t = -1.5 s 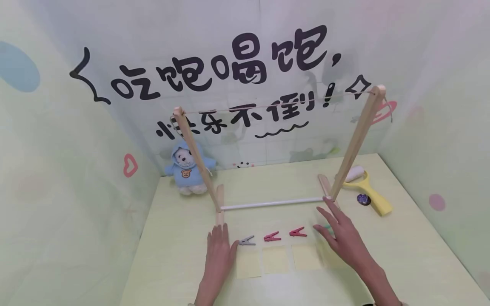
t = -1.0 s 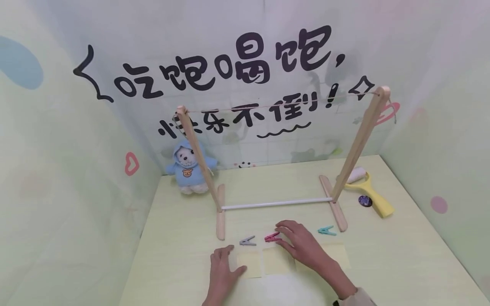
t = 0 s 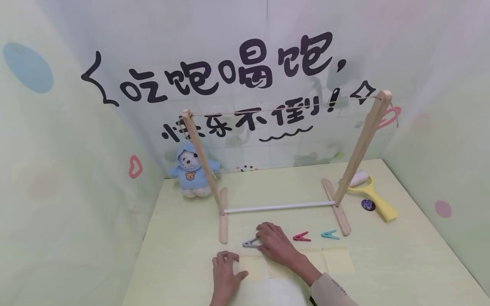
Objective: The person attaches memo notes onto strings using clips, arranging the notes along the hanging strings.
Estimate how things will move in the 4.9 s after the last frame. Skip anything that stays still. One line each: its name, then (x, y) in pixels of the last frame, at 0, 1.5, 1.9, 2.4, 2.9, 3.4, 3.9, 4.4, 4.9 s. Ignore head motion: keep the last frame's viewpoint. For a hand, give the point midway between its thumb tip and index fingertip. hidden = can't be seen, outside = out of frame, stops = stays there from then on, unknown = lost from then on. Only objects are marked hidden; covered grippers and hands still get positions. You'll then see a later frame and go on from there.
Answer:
gray clip: (250, 244) (247, 181) (247, 136) (243, 100) (238, 104) (233, 108) (227, 113) stops
yellow memo note: (252, 268) (238, 212) (238, 170) (240, 137) (236, 132) (233, 131) stops
left hand: (245, 268) (229, 215) (229, 167) (228, 134) (225, 129) stops
right hand: (259, 245) (250, 179) (251, 130) (246, 91) (239, 96) (233, 100) (225, 106) (225, 104) (280, 129)

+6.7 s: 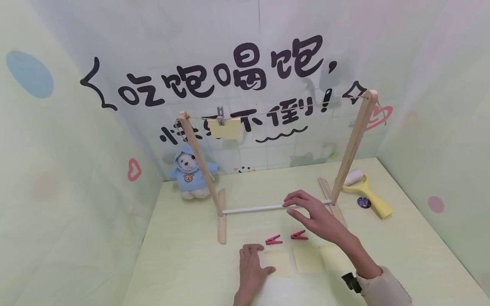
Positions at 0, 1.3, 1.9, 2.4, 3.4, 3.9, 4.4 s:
red clip: (273, 241) (273, 239) (275, 235) (278, 231) (286, 176) (287, 139) (276, 110)
yellow memo note: (279, 263) (268, 259) (267, 256) (267, 256) (262, 196) (265, 160) (264, 140)
left hand: (271, 260) (261, 257) (261, 256) (259, 255) (253, 197) (256, 158) (256, 138)
right hand: (288, 212) (282, 241) (281, 236) (281, 228) (290, 175) (293, 133) (280, 99)

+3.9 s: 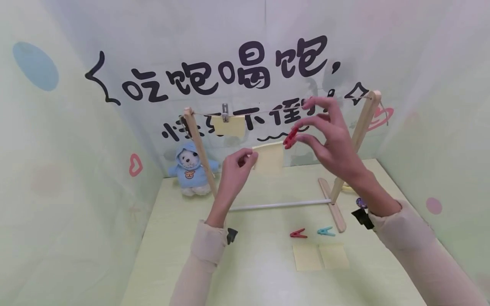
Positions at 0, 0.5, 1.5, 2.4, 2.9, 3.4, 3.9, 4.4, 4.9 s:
red clip: (291, 137) (281, 108) (269, 107) (265, 112) stops
yellow memo note: (269, 158) (269, 138) (267, 128) (267, 131) (265, 125) stops
left hand: (259, 156) (260, 135) (258, 123) (256, 125) (255, 134) (264, 177) (291, 247) (295, 255) (299, 252)
right hand: (297, 132) (286, 97) (270, 97) (278, 98) (320, 119) (338, 161) (325, 194) (308, 222) (304, 231)

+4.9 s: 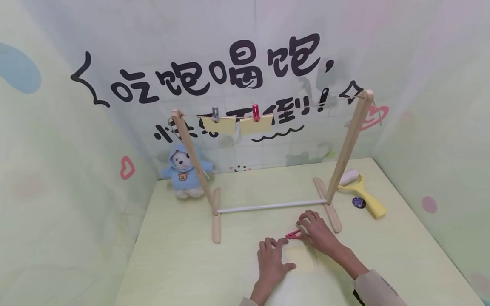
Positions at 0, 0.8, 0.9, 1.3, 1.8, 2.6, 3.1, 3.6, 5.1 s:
red clip: (293, 235) (294, 234) (295, 232) (299, 227) (303, 222) (316, 180) (311, 131) (302, 99) (292, 109)
yellow memo note: (301, 259) (295, 258) (294, 256) (292, 253) (294, 251) (292, 204) (293, 154) (295, 128) (292, 124)
left hand: (294, 255) (289, 258) (288, 256) (286, 253) (285, 250) (282, 198) (282, 148) (283, 124) (281, 129)
right hand: (299, 233) (302, 235) (303, 233) (303, 227) (304, 222) (320, 180) (316, 129) (306, 92) (330, 105)

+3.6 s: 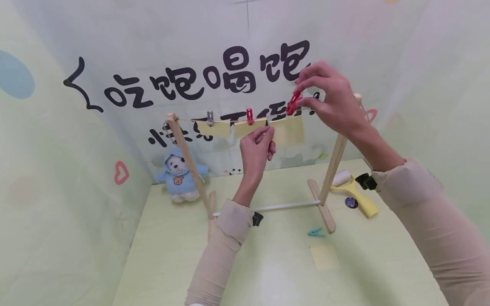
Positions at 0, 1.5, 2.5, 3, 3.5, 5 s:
red clip: (293, 103) (284, 112) stops
teal clip: (315, 233) (315, 233) (315, 233) (317, 233) (317, 234) (331, 172)
yellow memo note: (325, 257) (325, 257) (325, 257) (328, 258) (330, 259) (320, 202)
left hand: (276, 127) (275, 132) (320, 253) (323, 259) (325, 258) (305, 200)
right hand: (297, 96) (320, 108) (336, 203) (322, 234) (324, 235) (338, 171)

